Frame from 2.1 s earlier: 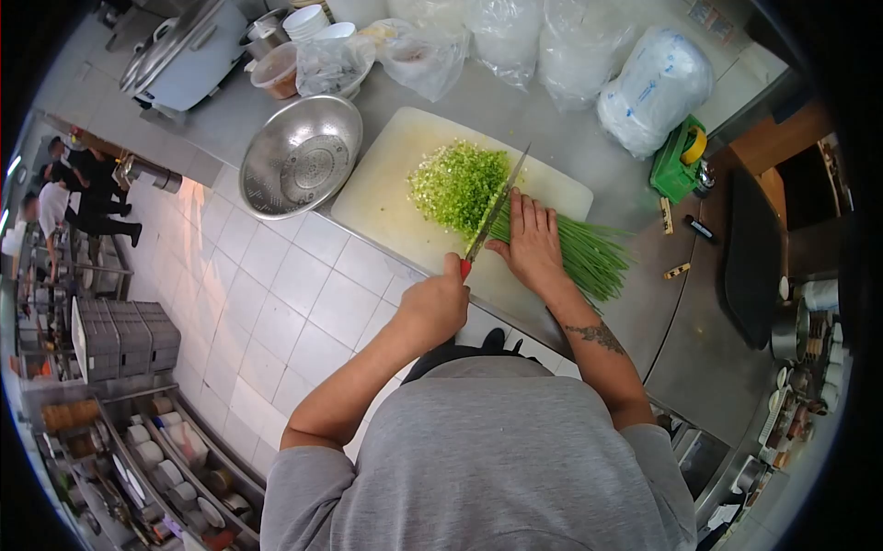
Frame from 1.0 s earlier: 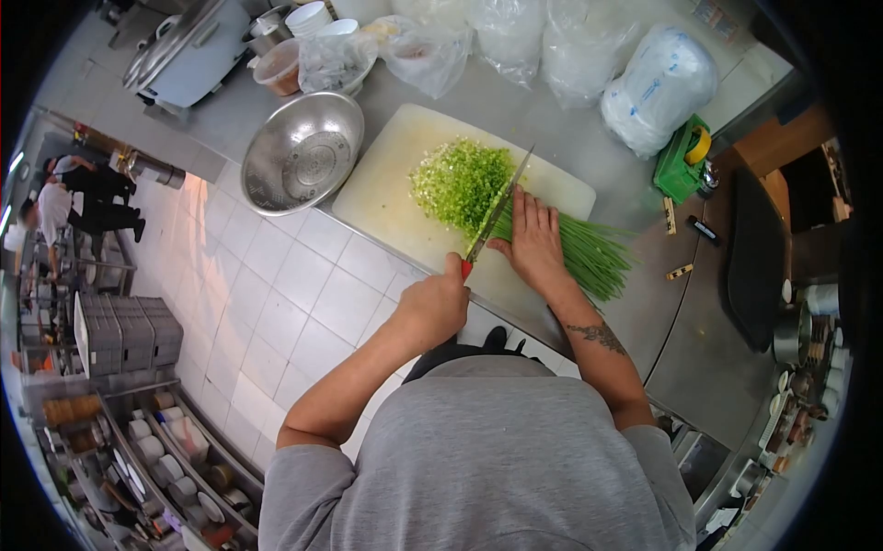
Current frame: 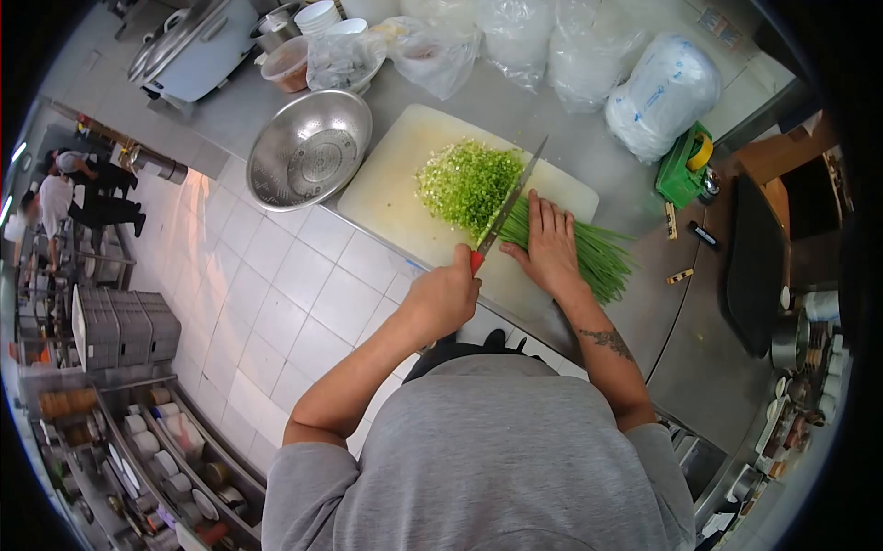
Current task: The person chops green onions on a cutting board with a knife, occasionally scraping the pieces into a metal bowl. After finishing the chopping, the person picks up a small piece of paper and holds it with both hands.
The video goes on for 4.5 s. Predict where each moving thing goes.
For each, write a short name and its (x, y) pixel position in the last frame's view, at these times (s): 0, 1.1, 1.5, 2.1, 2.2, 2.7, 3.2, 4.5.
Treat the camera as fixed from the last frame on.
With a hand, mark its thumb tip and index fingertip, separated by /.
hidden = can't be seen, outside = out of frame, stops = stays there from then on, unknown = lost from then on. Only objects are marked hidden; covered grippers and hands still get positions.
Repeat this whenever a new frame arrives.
left hand: (475, 282)/(460, 266) (476, 289)/(460, 271) (479, 279)/(470, 262) (477, 274)/(460, 259) (477, 289)/(461, 272) (493, 261)/(483, 244) (482, 285)/(466, 269) (472, 304)/(458, 286)

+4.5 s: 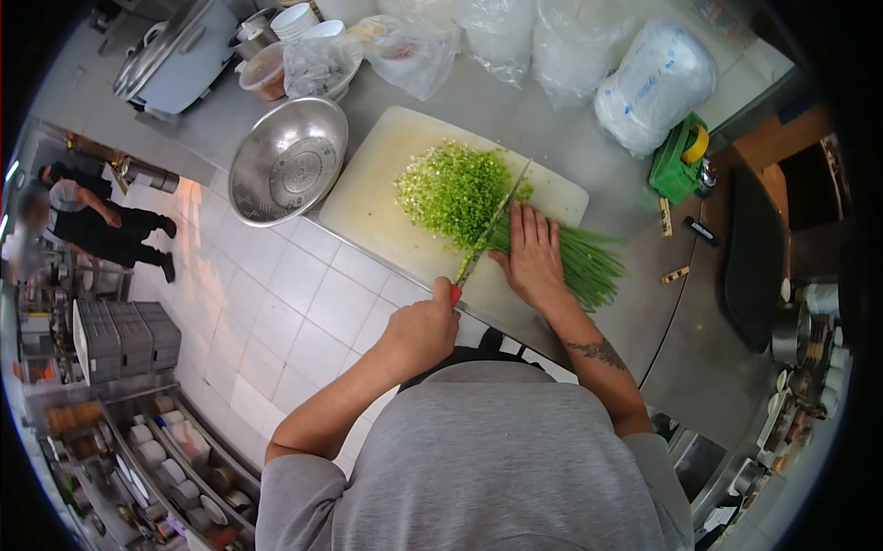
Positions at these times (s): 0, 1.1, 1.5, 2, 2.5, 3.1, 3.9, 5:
red-handled kitchen knife: (487, 231) (495, 221) (488, 218) (497, 229) (512, 207) (458, 188) (424, 191) (413, 188)
bunch of green onions: (560, 256) (564, 260) (565, 262) (565, 270) (568, 272) (544, 259) (507, 253) (507, 253)
pile of chopped green onions: (453, 191) (453, 191) (453, 191) (453, 191) (453, 191) (437, 183) (435, 188) (416, 185)
left hand: (455, 316)/(440, 298) (465, 298)/(447, 286) (460, 298)/(441, 285) (462, 314)/(447, 295) (484, 280)/(472, 261) (436, 251)/(422, 237) (410, 270)/(393, 257) (375, 256)/(365, 230)
right hand: (493, 252)/(518, 203) (497, 252)/(524, 201) (498, 256)/(525, 203) (497, 259)/(526, 211) (500, 258)/(522, 213) (477, 250)/(500, 203) (513, 186)/(510, 161) (449, 158)/(457, 124)

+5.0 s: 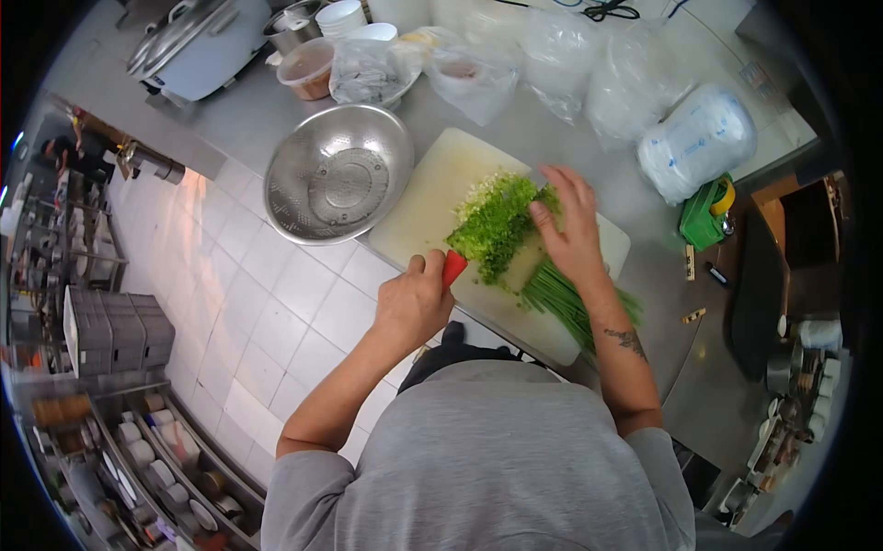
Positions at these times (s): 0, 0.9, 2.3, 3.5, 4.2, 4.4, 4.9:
red-handled kitchen knife: (490, 226) (299, 213) (296, 207) (466, 208) (534, 256) (533, 255) (568, 253)
bunch of green onions: (571, 302) (571, 302) (571, 302) (571, 302) (595, 299) (597, 304) (608, 323)
left hand: (442, 291)/(436, 264) (282, 285)/(266, 261) (294, 255)/(299, 259) (439, 303)/(442, 290) (495, 331)/(483, 322) (496, 328)/(483, 319) (532, 306)/(521, 295)
right hand: (537, 204)/(547, 170) (283, 190)/(268, 161) (295, 194)/(293, 145) (570, 223)/(565, 212) (541, 304)/(573, 247) (546, 306)/(569, 259) (566, 327)/(583, 282)

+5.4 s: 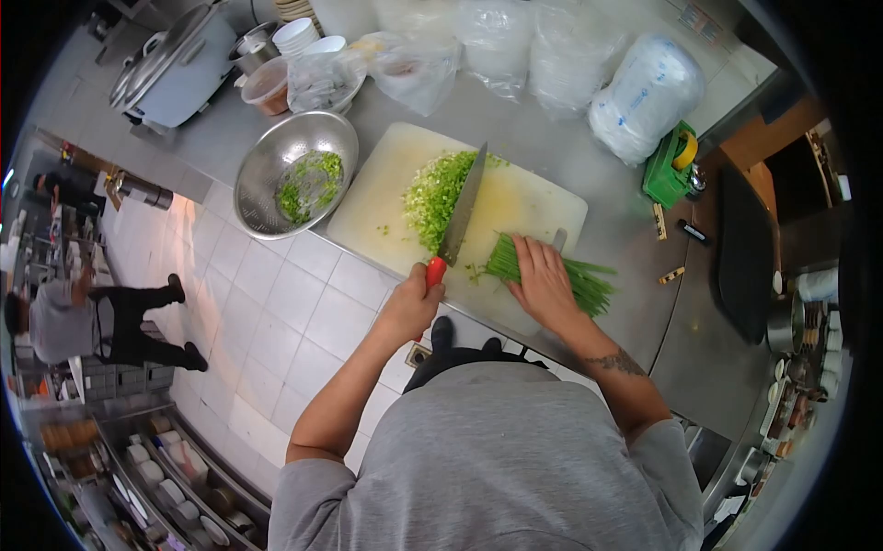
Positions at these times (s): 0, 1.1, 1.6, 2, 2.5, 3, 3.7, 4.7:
red-handled kitchen knife: (458, 220) (473, 248) (475, 246) (476, 236) (472, 217) (473, 238) (476, 228) (479, 239)
bunch of green onions: (550, 273) (539, 266) (540, 256) (540, 253) (539, 257) stops
left hand: (441, 286)/(429, 282) (446, 331)/(432, 325) (447, 330)/(434, 321) (451, 314)/(435, 303) (452, 287)/(436, 278) (446, 314)/(428, 303) (449, 304)/(430, 294) (451, 314)/(433, 302)
right hand: (512, 282)/(518, 235) (491, 271)/(510, 222) (489, 259)/(503, 210) (487, 260)/(499, 213) (486, 256)/(501, 209) (485, 255)/(500, 208) (486, 256)/(503, 208) (486, 256)/(507, 209)

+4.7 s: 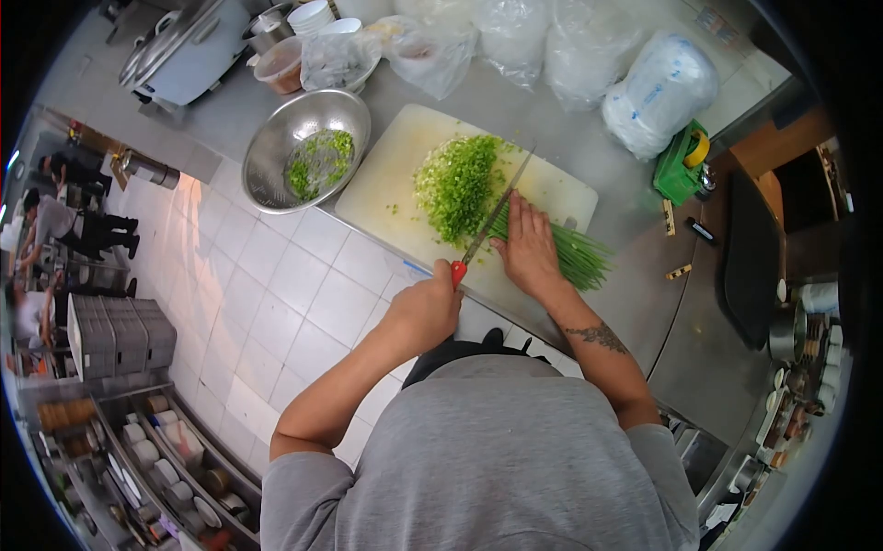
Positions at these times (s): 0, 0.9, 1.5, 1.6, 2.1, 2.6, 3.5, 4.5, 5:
red-handled kitchen knife: (490, 220) (488, 195) (485, 203) (486, 204) (492, 224) (493, 223) (498, 222) (498, 226) (508, 202)
left hand: (458, 295)/(440, 281) (458, 271)/(440, 258) (454, 280)/(437, 268) (454, 280)/(437, 269) (460, 297)/(442, 285) (460, 297)/(445, 284) (464, 299)/(446, 285) (465, 304)/(445, 291) (481, 260)/(464, 249)

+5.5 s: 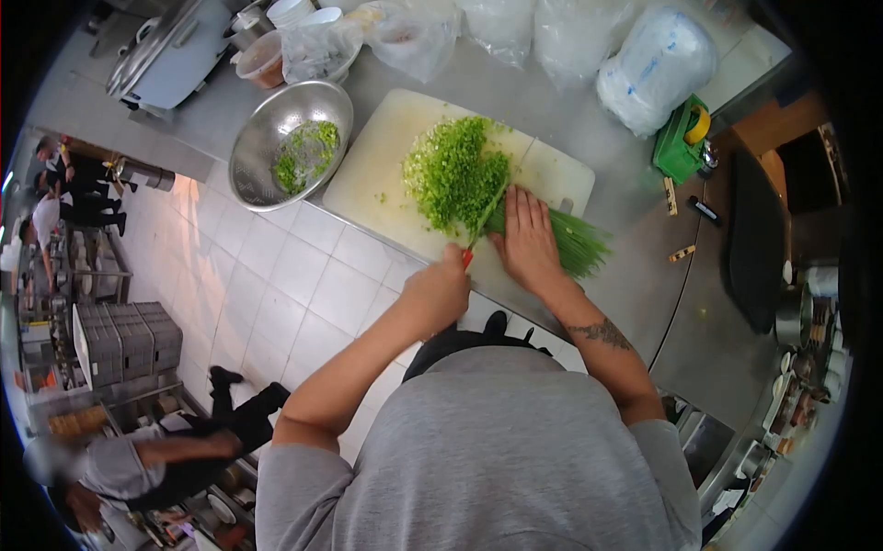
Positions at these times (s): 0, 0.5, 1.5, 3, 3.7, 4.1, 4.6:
red-handled kitchen knife: (494, 202) (490, 187) (497, 202) (504, 190) (510, 189) (480, 188) (487, 211)
left hand: (467, 273)/(450, 261) (462, 259)/(444, 247) (465, 284)/(446, 271) (478, 257)/(459, 246) (483, 254)/(467, 242) (458, 261)/(440, 249) (457, 290)/(437, 279)

